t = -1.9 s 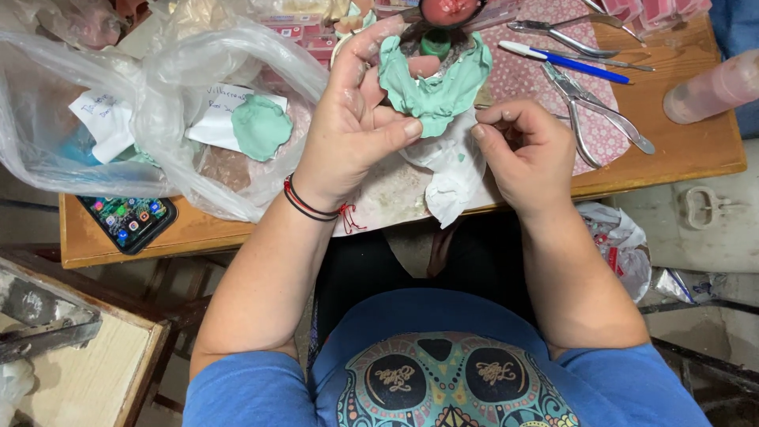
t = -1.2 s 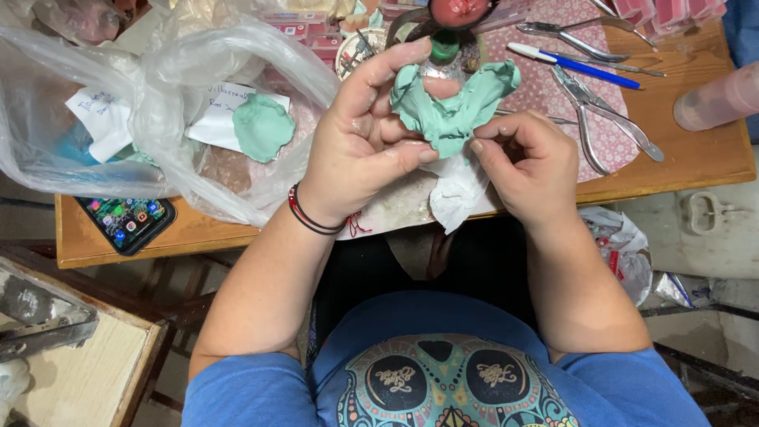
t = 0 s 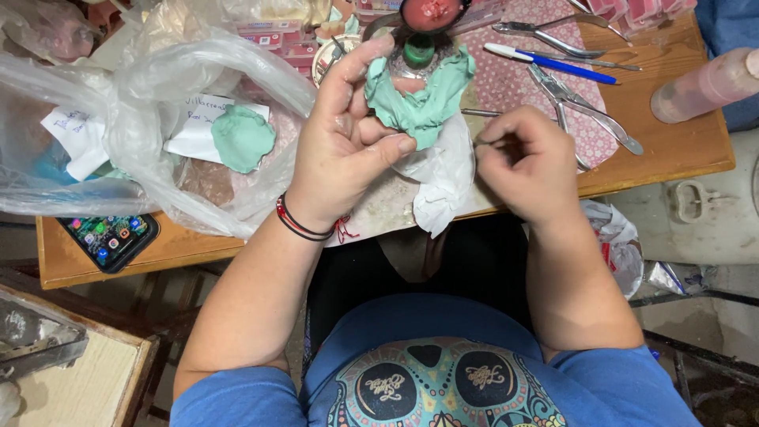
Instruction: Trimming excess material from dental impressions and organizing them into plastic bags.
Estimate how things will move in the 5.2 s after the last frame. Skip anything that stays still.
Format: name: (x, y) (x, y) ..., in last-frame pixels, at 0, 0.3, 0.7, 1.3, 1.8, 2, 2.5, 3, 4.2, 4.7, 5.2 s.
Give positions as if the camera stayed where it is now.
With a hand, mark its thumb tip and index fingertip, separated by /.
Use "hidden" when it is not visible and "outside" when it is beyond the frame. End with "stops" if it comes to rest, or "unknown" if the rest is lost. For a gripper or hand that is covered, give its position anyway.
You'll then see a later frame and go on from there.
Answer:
green U-shaped dental impression: (420, 102) (428, 112) (425, 111) (422, 119) (416, 115) (414, 114) (415, 115) (418, 117) (441, 118) (436, 117) (426, 103)
left hand: (414, 141)/(379, 47) (418, 151)/(388, 53) (421, 155)/(396, 63) (429, 163)/(390, 51) (425, 153)/(386, 46) (419, 146)/(394, 58) (417, 146)/(395, 57) (425, 156)/(392, 45) (432, 161)/(432, 92) (434, 161)/(422, 81) (418, 150)/(382, 42)
right hand: (485, 146)/(487, 141) (493, 130)/(491, 119) (477, 135)/(491, 124) (449, 130)/(464, 119) (449, 131)/(454, 117) (449, 130)/(451, 122) (449, 128)/(454, 129) (449, 130)/(454, 125) (457, 137)/(465, 132) (459, 135)/(463, 129) (496, 123)/(496, 125)

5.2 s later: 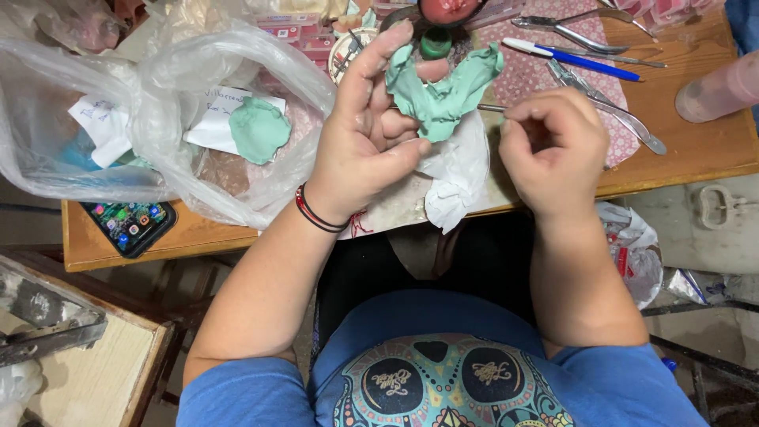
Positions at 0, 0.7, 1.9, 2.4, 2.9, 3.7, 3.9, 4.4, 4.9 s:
green U-shaped dental impression: (441, 97) (387, 59) (358, 77) (104, 158) (158, 158) (491, 140) (509, 135) (532, 148) (685, 210)
crumpled white tissue: (455, 176) (438, 134) (622, 273) hidden hidden hidden hidden hidden hidden
large steel cutting pliers: (600, 103) (600, 103) (600, 103) (600, 103) (600, 103) (600, 103) (592, 104) (594, 97) (748, 334)
left hand: (431, 145)/(399, 36) (397, 111)/(314, 10) (382, 131)/(289, 22) (165, 195)/(2, 142) (209, 201)/(70, 134) (496, 161)/(484, 104) (507, 158)/(491, 91) (534, 171)/(522, 103) (689, 226)/(692, 161)
right hand: (512, 120)/(512, 122) (411, 200)/(419, 136) (605, 248)/(614, 251) (482, 134)/(495, 130) (316, 139)/(298, 117) (562, 141)/(575, 114) (593, 163)/(618, 143) (566, 138)/(624, 124) (749, 317)/(758, 334)

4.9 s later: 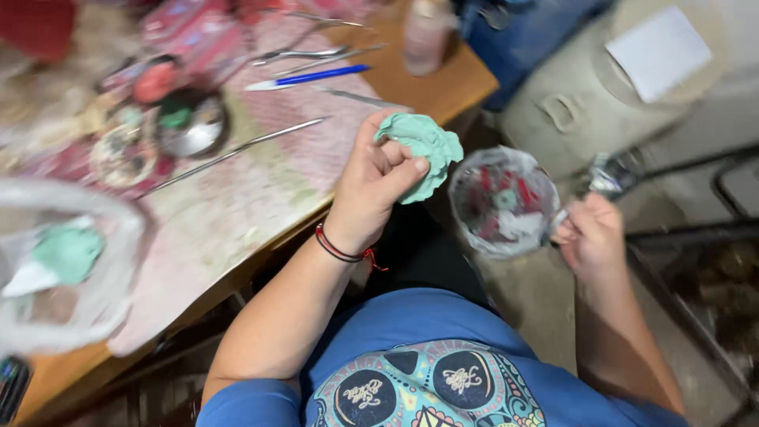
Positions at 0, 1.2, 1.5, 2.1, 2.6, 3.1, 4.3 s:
green U-shaped dental impression: (421, 151) (553, 172) (540, 176) (538, 183) (537, 187) (535, 196) (526, 203)
large steel cutting pliers: (567, 213) (582, 218) (577, 214) (571, 213) (568, 217) (565, 217) (559, 210)
left hand: (426, 162)/(406, 112) (557, 184)/(546, 148) (547, 189)/(537, 153) (544, 197)/(534, 163) (540, 203)/(536, 169) (533, 216)/(535, 182) (526, 218)/(533, 189)
right hand: (563, 200)/(576, 209) (573, 251)/(562, 210) (568, 244)/(551, 221) (567, 247)/(549, 228) (568, 251)/(549, 234) (576, 249)/(555, 230) (577, 250)/(551, 225)

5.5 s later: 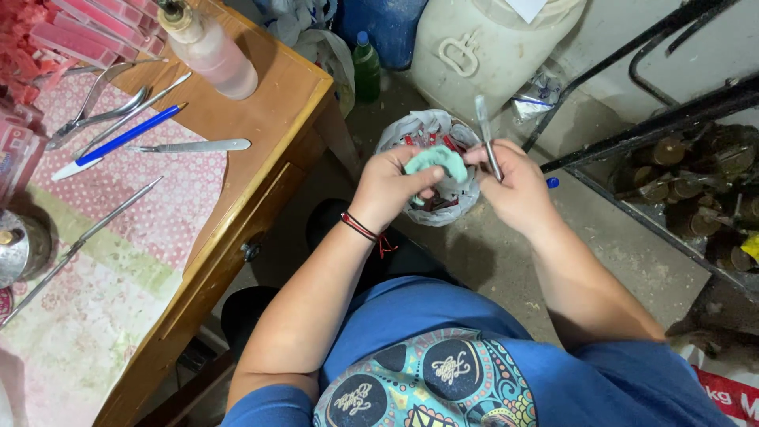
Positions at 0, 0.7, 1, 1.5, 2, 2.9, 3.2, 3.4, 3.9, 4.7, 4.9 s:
green U-shaped dental impression: (435, 164) (427, 155) (425, 155) (446, 176) (434, 170) (433, 181) (428, 163) (424, 164) (415, 163) stops
large steel cutting pliers: (487, 142) (474, 166) (469, 162) (479, 184) (480, 181) (470, 185) (477, 180) (474, 167) (454, 173) (449, 171) (446, 165)
left hand: (443, 175)/(438, 159) (439, 164)/(422, 142) (437, 164)/(420, 145) (453, 192)/(448, 172) (437, 176)/(437, 158) (437, 189)/(439, 174) (433, 170)/(432, 157) (434, 165)/(427, 146) (416, 153)/(416, 138) stops
right hand: (479, 177)/(469, 162) (499, 203)/(478, 172) (496, 194)/(484, 177) (496, 200)/(467, 180) (505, 208)/(466, 185) (496, 209)/(470, 207) (487, 202)/(462, 185) (481, 204)/(457, 165) (469, 215)/(450, 169) (464, 208)/(444, 175) (461, 202)/(445, 179)

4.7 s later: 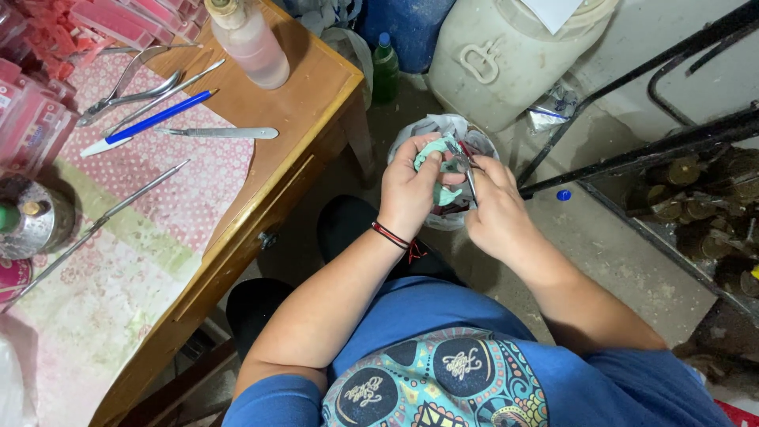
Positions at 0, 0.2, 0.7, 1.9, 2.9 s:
green U-shaped dental impression: (438, 163) (437, 164) (428, 159) (464, 163) (469, 179)
large steel cutting pliers: (467, 173) (464, 168) (467, 175) (515, 135) (512, 124)
left hand: (435, 154)/(441, 137) (434, 154)/(440, 139) (428, 145)/(434, 130) (467, 182)/(460, 130) (471, 184)/(474, 162)
right hand: (479, 211)/(462, 177) (476, 205)/(462, 181) (495, 211)/(474, 180) (483, 156)/(485, 166) (496, 153)/(488, 147)

